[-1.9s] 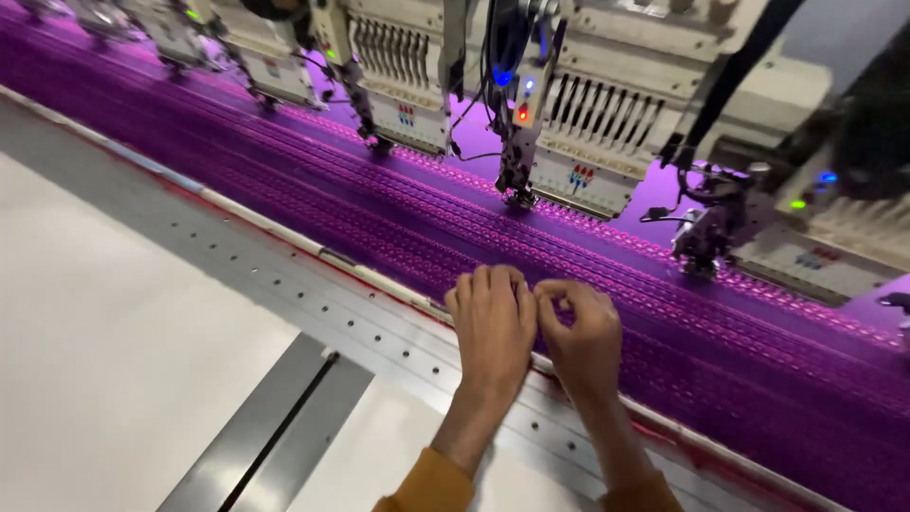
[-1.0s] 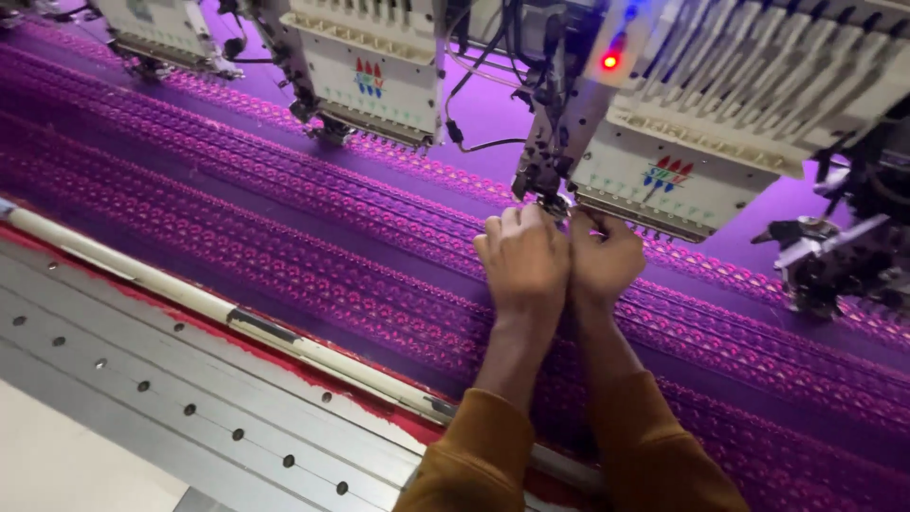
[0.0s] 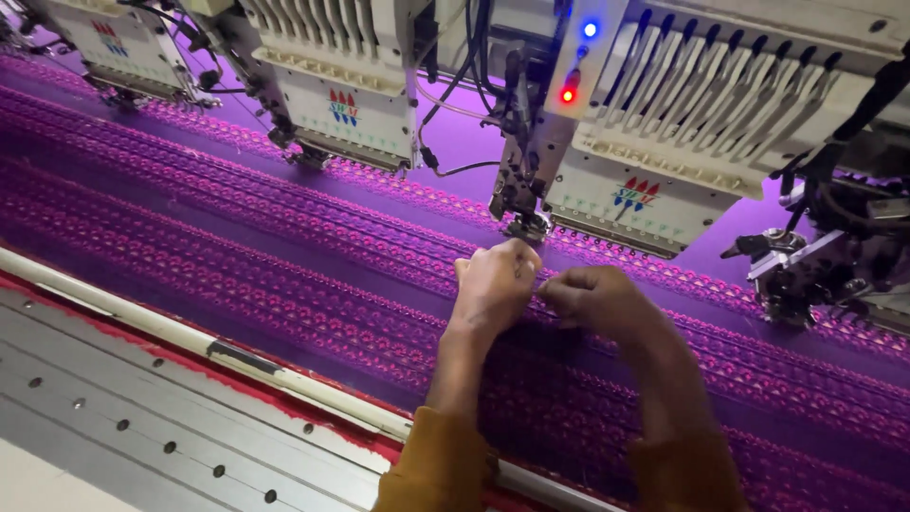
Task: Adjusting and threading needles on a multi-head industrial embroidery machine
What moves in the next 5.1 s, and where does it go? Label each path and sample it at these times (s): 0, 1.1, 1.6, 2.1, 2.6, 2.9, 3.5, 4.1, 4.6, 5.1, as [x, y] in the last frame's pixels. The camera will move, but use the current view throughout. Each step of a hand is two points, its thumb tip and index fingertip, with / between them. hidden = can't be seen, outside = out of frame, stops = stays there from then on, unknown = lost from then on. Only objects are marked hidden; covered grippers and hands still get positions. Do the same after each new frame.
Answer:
thin embroidery thread: [540, 282] [547, 284] [549, 269] [541, 268] [540, 251] [542, 252] [534, 270] [535, 264] [540, 272] [545, 278]
left hand: [533, 263]/[538, 265] [537, 335]/[547, 337] [533, 278]/[545, 290] [543, 249]/[552, 248] [519, 239]/[526, 242] [548, 240]/[540, 237] [515, 269]/[524, 274] [528, 284]/[542, 278] [520, 294]/[549, 299] [548, 267]/[561, 265]
right hand: [547, 285]/[544, 298] [554, 245]/[560, 258] [560, 259]/[555, 254] [538, 322]/[515, 317] [556, 268]/[566, 249] [519, 323]/[503, 309] [548, 271]/[552, 282] [552, 252]/[542, 241] [557, 246]/[546, 240] [525, 366]/[520, 374]

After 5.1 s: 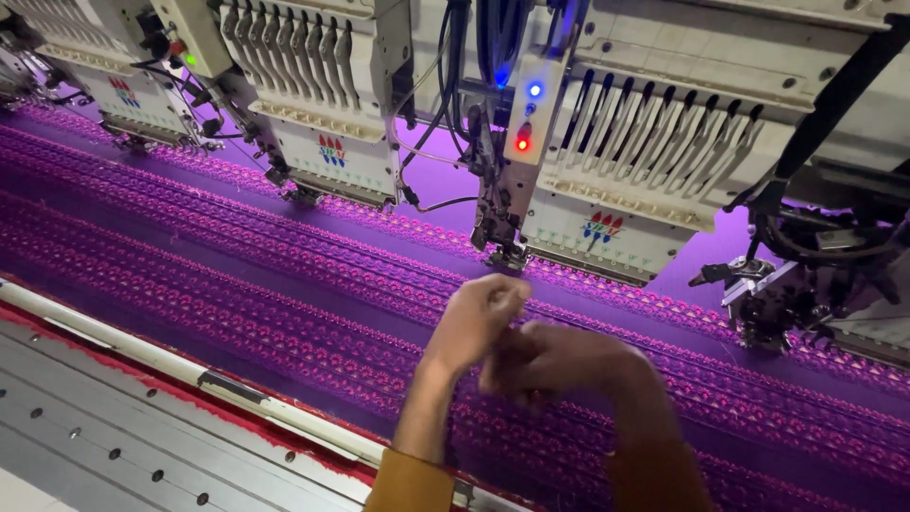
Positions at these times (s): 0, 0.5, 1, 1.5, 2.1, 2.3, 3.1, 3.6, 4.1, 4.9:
thin embroidery thread: [518, 306] [521, 300] [494, 307] [493, 305] [516, 299] [498, 299] [500, 305] [504, 314] [499, 287] [527, 301]
left hand: [521, 294]/[535, 292] [478, 316]/[513, 309] [489, 307]/[506, 297] [485, 291]/[492, 291] [474, 333]/[505, 333] [492, 289]/[501, 290] [482, 313]/[496, 324] [460, 352]/[500, 358] [463, 286]/[480, 290] [521, 322]/[531, 324]
right hand: [498, 391]/[494, 399] [530, 290]/[538, 280] [509, 346]/[481, 353] [505, 336]/[497, 338] [537, 271]/[526, 261] [514, 325]/[493, 327] [523, 309]/[507, 312] [531, 288]/[522, 274] stops

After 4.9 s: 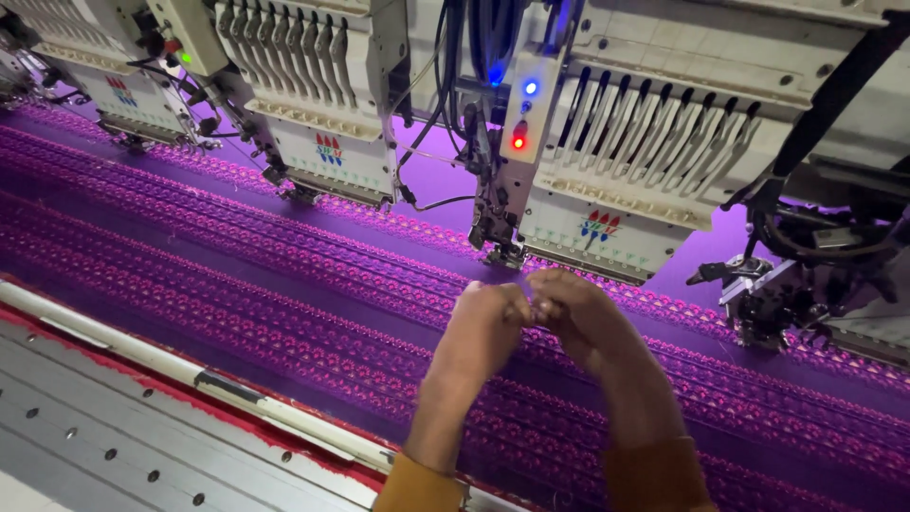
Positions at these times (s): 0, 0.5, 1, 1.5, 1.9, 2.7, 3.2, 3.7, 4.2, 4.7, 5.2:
thin embroidery thread: [526, 299] [518, 301] [509, 296] [513, 288] [511, 280] [511, 279] [513, 272] stops
left hand: [520, 320]/[530, 322] [525, 289]/[526, 292] [508, 306]/[507, 322] [511, 277]/[516, 291] [499, 279]/[500, 294] [497, 270]/[504, 280] [495, 277]/[494, 273] [497, 281]/[495, 278] stops
right hand: [529, 283]/[519, 276] [528, 389]/[505, 398] [497, 344]/[491, 324] [523, 296]/[513, 313] [530, 289]/[518, 296] [523, 288]/[517, 301] [528, 277]/[533, 277] [532, 279]/[540, 281] stops

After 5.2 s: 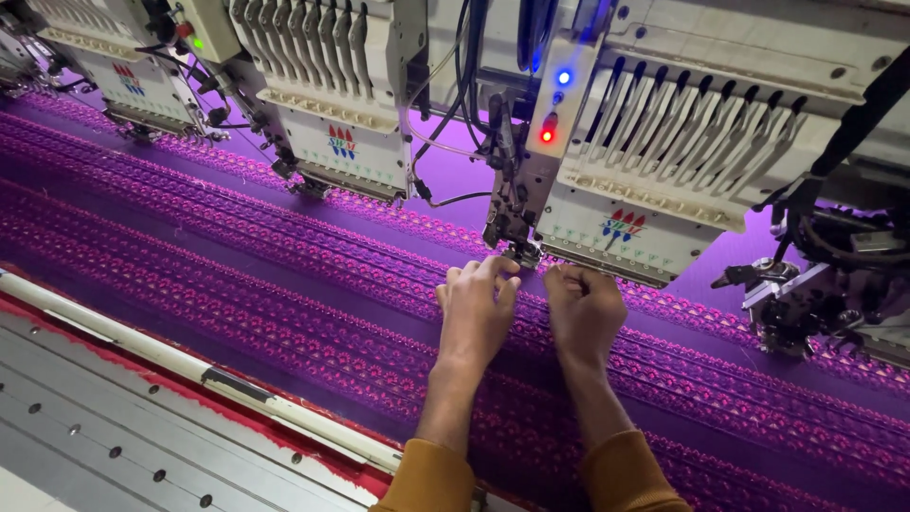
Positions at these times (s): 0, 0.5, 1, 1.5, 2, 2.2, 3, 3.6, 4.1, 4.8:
thin embroidery thread: [533, 270] [541, 263] [541, 266] [542, 266] [539, 266] [541, 267] [541, 266] [537, 303] [531, 298] [532, 274]
left hand: [516, 282]/[513, 273] [520, 286]/[525, 255] [522, 283]/[538, 251] [523, 286]/[539, 251] [521, 289]/[533, 253] [521, 289]/[536, 251] [523, 291]/[533, 258] [537, 286]/[541, 290] [522, 305]/[532, 307] [520, 270]/[518, 283]
right hand: [549, 281]/[559, 282] [549, 273]/[558, 277] [544, 276]/[552, 273] [548, 274]/[557, 271] [547, 276]/[558, 277] [548, 274]/[557, 276] [549, 274]/[557, 275] [542, 331]/[537, 334] [522, 319]/[513, 325] [544, 287]/[539, 278]

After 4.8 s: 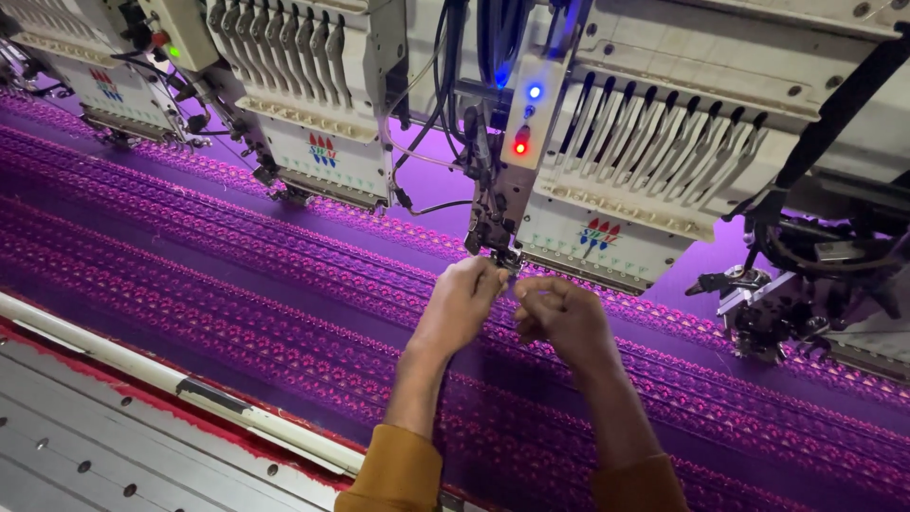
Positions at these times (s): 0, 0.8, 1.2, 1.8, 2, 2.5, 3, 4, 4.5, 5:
thin embroidery thread: [513, 282] [527, 273] [526, 272] [519, 276] [520, 274] [523, 272] [525, 270] [518, 298] [513, 307] [511, 279]
left hand: [501, 278]/[500, 290] [514, 268]/[517, 257] [516, 265]/[522, 260] [502, 270]/[494, 276] [503, 274]/[506, 266] [509, 278]/[517, 259] [509, 276]/[518, 257] [526, 283]/[531, 280] [520, 316]/[506, 315] [503, 270]/[508, 287]
right hand: [524, 294]/[520, 285] [533, 288]/[536, 286] [531, 283]/[536, 282] [527, 285]/[532, 284] [526, 284]/[531, 283] [525, 284]/[531, 283] [533, 285]/[535, 287] [501, 368]/[493, 376] [502, 332]/[489, 328] [527, 290]/[523, 285]

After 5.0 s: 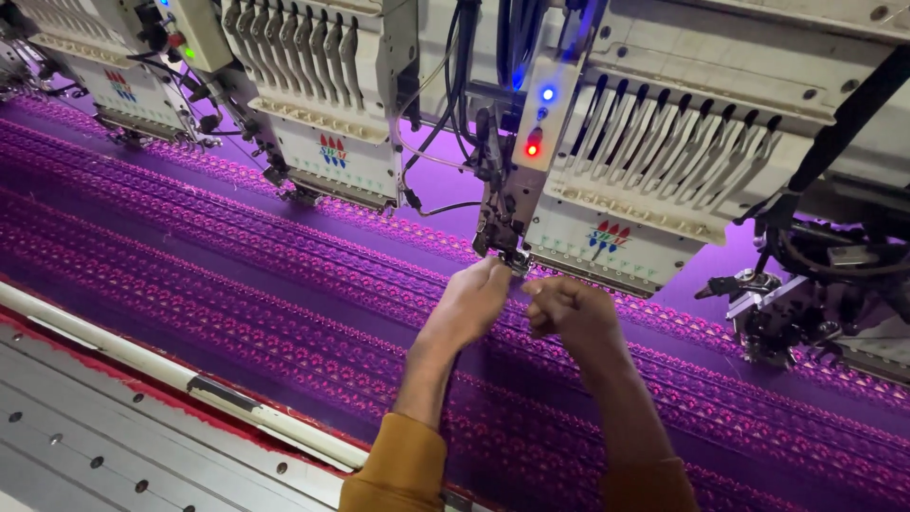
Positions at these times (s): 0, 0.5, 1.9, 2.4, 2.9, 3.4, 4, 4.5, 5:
left hand: [512, 271]/[516, 289] [531, 270]/[530, 301] [519, 284]/[523, 282] [530, 257]/[520, 311] [518, 286]/[519, 284] [499, 255]/[501, 276] [523, 272]/[515, 294] [519, 284]/[511, 291] [490, 251]/[491, 263]

